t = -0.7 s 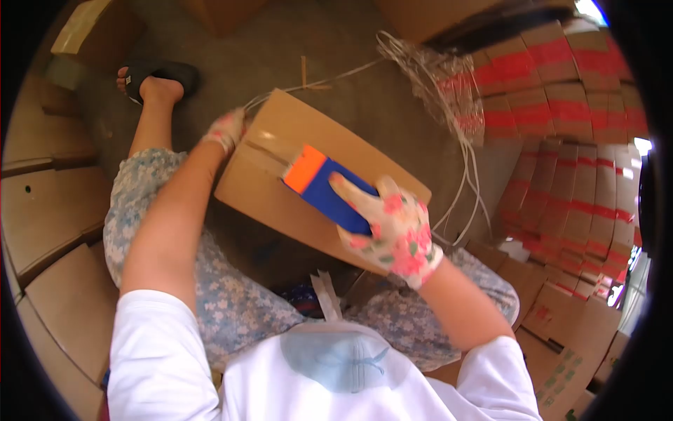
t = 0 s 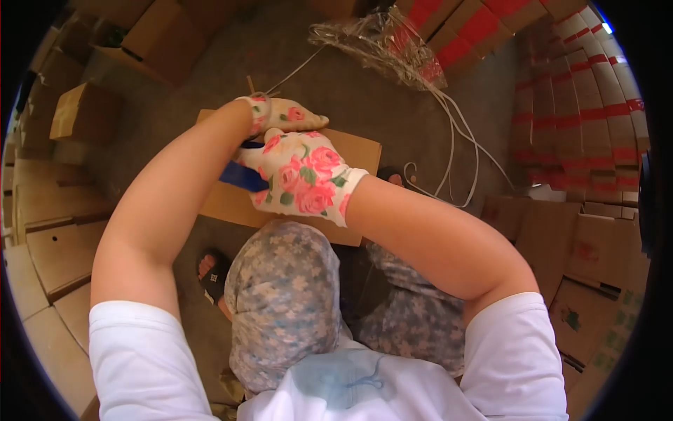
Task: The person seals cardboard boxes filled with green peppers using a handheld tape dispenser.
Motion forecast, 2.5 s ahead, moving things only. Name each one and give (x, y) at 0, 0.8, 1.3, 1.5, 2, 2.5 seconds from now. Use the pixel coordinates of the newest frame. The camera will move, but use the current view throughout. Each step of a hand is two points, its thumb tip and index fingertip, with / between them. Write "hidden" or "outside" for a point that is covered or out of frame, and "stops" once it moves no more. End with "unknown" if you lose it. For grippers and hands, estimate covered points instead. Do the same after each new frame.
brown cardboard box: (289, 177) (289, 177) (298, 166) (333, 146) (352, 196) (350, 204)
blue and orange tape dispenser: (246, 172) (397, 204) (390, 170) (410, 115) (479, 228) (394, 243)
left hand: (316, 128)/(315, 128) (250, 160)/(241, 128) (204, 161)/(180, 154) (268, 162)/(240, 148) (336, 226)/(322, 181) (348, 171)/(337, 175)
right hand: (263, 189)/(243, 155) (421, 225)/(404, 201) (397, 166)/(397, 150) (413, 124)/(418, 101) (485, 257)/(504, 223) (406, 276)/(406, 246)

